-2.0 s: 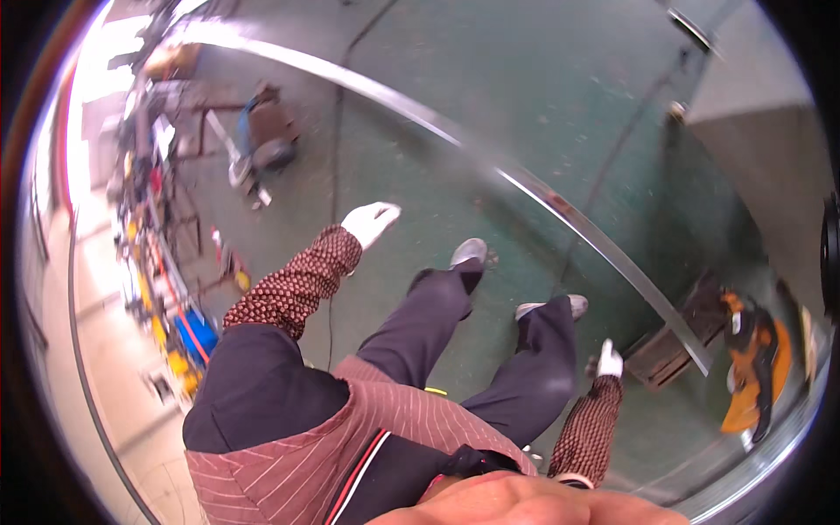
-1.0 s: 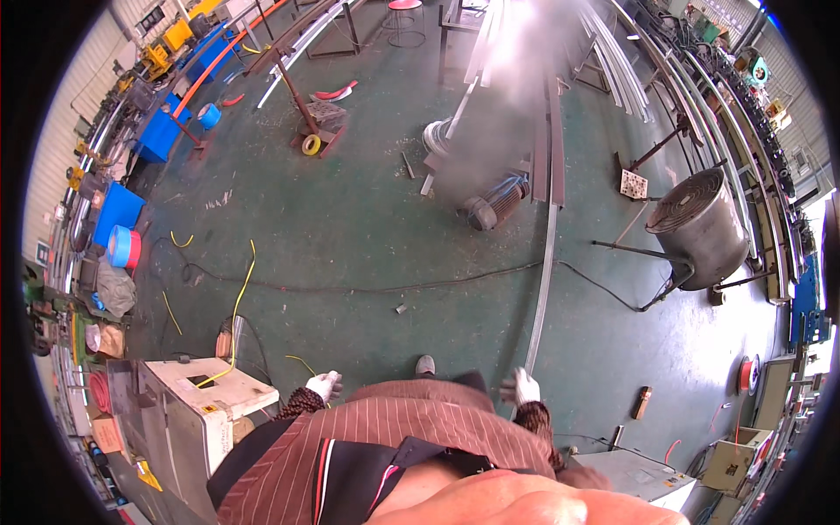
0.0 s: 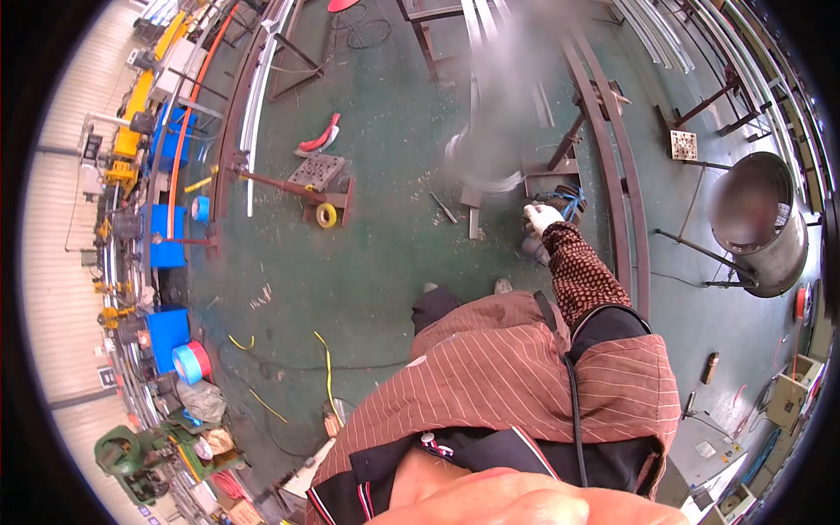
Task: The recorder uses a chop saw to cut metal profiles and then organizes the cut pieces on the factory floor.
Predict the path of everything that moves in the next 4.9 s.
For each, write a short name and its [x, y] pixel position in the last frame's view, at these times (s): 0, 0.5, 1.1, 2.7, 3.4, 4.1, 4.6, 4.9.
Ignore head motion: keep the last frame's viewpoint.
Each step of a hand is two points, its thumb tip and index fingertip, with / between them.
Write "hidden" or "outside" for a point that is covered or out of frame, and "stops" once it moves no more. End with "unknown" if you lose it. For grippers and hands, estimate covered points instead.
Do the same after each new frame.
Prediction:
long silver metal profile: [475, 37] [475, 37] [475, 37] [475, 37] [475, 37] [434, 16] [432, 28] [426, 22]
long silver metal profile: [493, 34] [493, 34] [493, 34] [457, 10] [454, 12] [444, 5] [442, 13] [436, 9]
left hand: [364, 379]/[374, 375] [282, 285]/[288, 290] [296, 193]/[301, 200] [418, 37]/[419, 47] [453, 34]/[464, 28] [439, 31]/[445, 30] [437, 34]/[444, 32] [431, 37]/[437, 36]
right hand: [514, 212]/[517, 216] [474, 213]/[481, 220] [482, 138]/[509, 135] [486, 114]/[504, 116] [485, 145]/[493, 157] [469, 117]/[487, 118] [477, 133]/[481, 145] [446, 109]/[477, 111]

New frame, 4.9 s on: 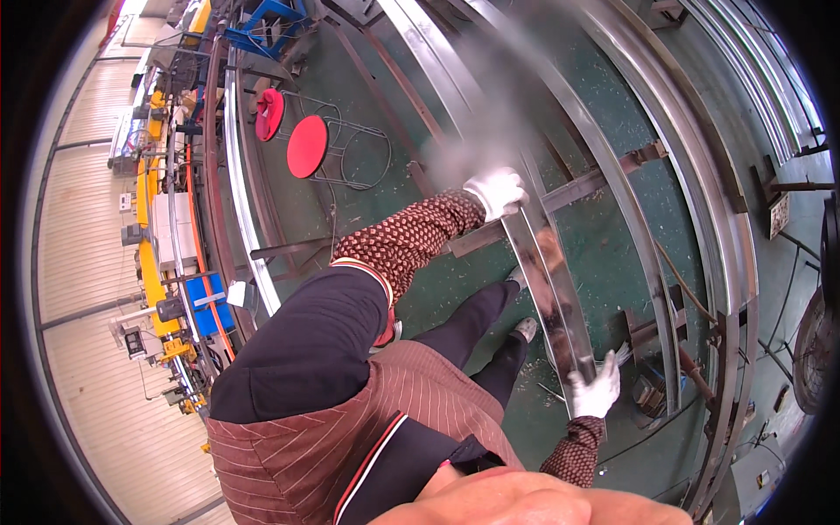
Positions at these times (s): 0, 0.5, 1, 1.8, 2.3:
long silver metal profile: [513, 226] [496, 209] [490, 225] [464, 200] [464, 200]
long silver metal profile: [534, 215] [517, 202] [512, 216] [486, 195] [486, 195]
long silver metal profile: [614, 177] [614, 177] [614, 177] [535, 178] [504, 200]
left hand: [513, 209]/[521, 200] [518, 227]/[519, 217] [495, 212]/[496, 205] [566, 228]/[571, 221] [521, 203]/[523, 200]
right hand: [571, 374]/[608, 357] [563, 396]/[604, 370] [602, 352]/[643, 324] [610, 407]/[626, 399] [577, 342]/[583, 339]

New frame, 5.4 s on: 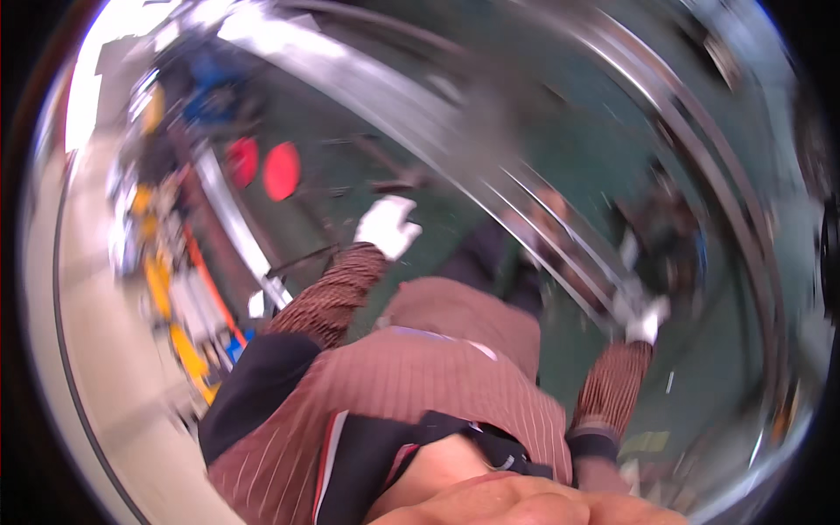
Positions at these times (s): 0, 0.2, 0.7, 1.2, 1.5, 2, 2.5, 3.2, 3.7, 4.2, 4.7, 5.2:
long silver metal profile: [446, 168] [446, 168] [476, 181] [466, 175] [452, 174] [468, 166] [472, 161] [459, 155] [456, 152] [431, 136] stops
long silver metal profile: [458, 155] [458, 155] [508, 174] [495, 167] [476, 164] [493, 158] [496, 156] [483, 151] [480, 147] [474, 140] stops
long silver metal profile: [472, 140] [472, 140] [495, 144] [486, 138] [470, 138] [489, 130] [495, 129] [487, 129] stops
left hand: [414, 226]/[408, 204] [397, 208]/[394, 184] [396, 221]/[392, 200] [390, 218]/[388, 199] [379, 227]/[376, 208] [385, 230]/[384, 211] [382, 238]/[384, 230] [384, 262]/[386, 253] [383, 266]/[385, 258] [393, 269]/[395, 260] [401, 280]/[401, 269] [396, 265]/[397, 258]
right hand: [662, 298]/[643, 289] [666, 300]/[659, 291] [666, 306]/[642, 291] [660, 295]/[631, 299] [657, 277]/[628, 269] [661, 290]/[639, 277] [663, 297]/[642, 298] [668, 289]/[646, 278] [665, 289]/[644, 280] [624, 298]/[623, 299] [647, 294]/[651, 298] [588, 219]/[607, 200]

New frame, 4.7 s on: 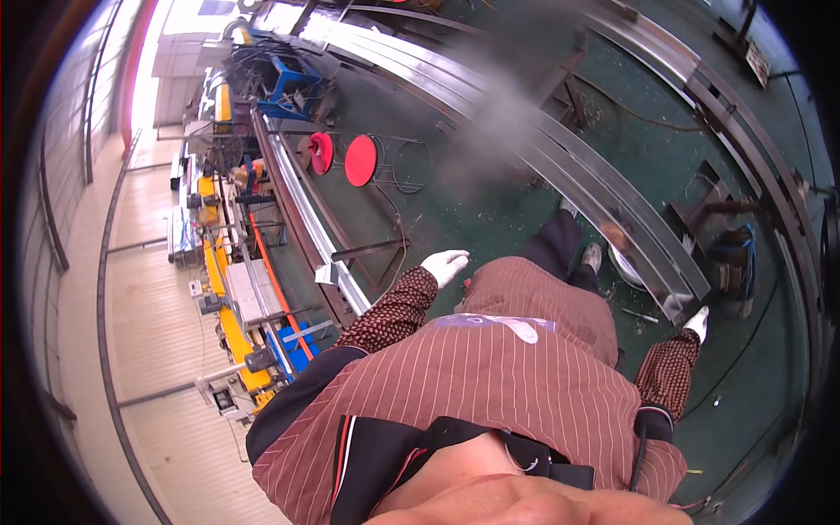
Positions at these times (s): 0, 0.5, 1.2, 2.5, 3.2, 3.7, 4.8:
long silver metal profile: [505, 148] [505, 148] [505, 148] [516, 154] [576, 267] [611, 279] [764, 357]
long silver metal profile: [518, 134] [518, 134] [518, 134] [487, 108] [615, 264] [647, 376] hidden
long silver metal profile: [532, 119] [532, 119] [490, 93] [485, 88] [631, 256] [660, 377] hidden
left hand: [465, 263]/[465, 255] [461, 249]/[462, 245] [447, 211]/[449, 211] [434, 102]/[455, 107] [462, 114]/[484, 120] [508, 105]/[551, 124] unknown
right hand: [695, 306]/[698, 313] [642, 216]/[658, 198] [594, 195]/[608, 164] [637, 253]/[653, 223] [686, 417]/[706, 397] [672, 463]/[685, 456] [720, 517]/[728, 511]

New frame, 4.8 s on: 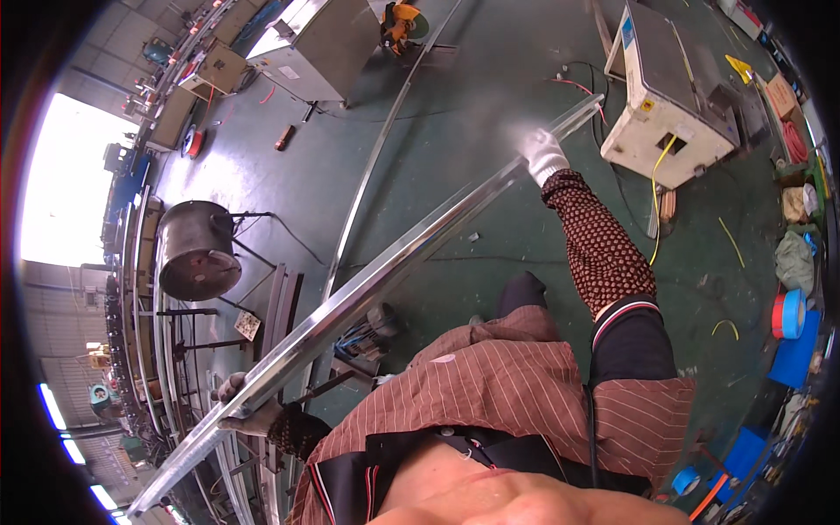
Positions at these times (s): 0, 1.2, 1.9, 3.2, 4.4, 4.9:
long silver metal profile: [387, 282] [482, 25] outside [500, 29] [483, 63] [479, 48]
long silver metal profile: [382, 273] [479, 32] outside [492, 24] [475, 65] [466, 54]
long silver metal profile: [377, 265] [473, 8] outside [489, 25] [469, 59] [462, 42]
left hand: [219, 427]/[216, 395] [364, 64]/[379, 45] [451, 29]/[456, 22] [474, 54]/[473, 50] [476, 85]/[478, 85] [446, 63]/[448, 62]
right hand: [521, 150]/[510, 143] outside outside outside outside outside

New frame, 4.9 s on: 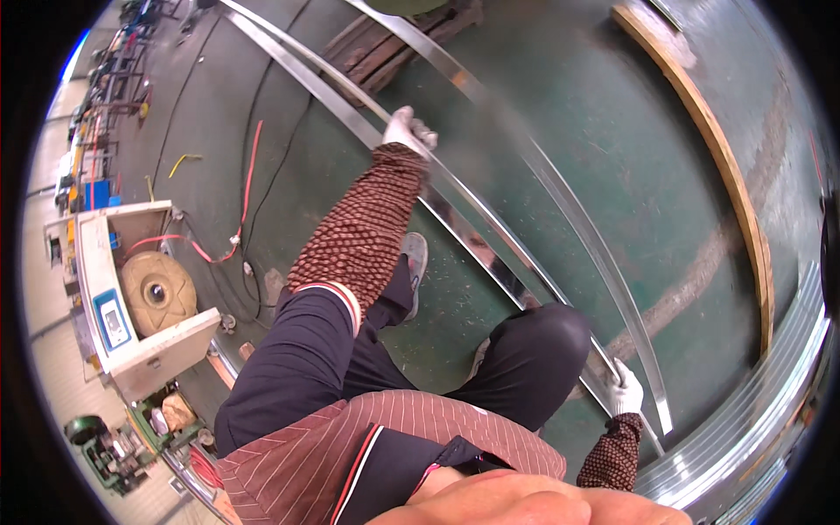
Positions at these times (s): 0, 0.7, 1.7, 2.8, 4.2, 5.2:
long silver metal profile: [453, 181] [488, 149] [555, 234] [554, 237] [565, 246] [569, 249]
long silver metal profile: [458, 179] [495, 146] [560, 229] [560, 232] [571, 241] [575, 245]
left hand: [406, 107]/[414, 117] [456, 101]/[479, 106] [456, 105]/[463, 111] [480, 129]/[482, 134] [486, 138]/[490, 144] [506, 147]/[512, 153]
right hand: [613, 379]/[619, 361] [626, 396]/[637, 385] [624, 357]/[628, 347] [631, 386]/[622, 379] [630, 373]/[626, 366] [631, 373]/[628, 366]

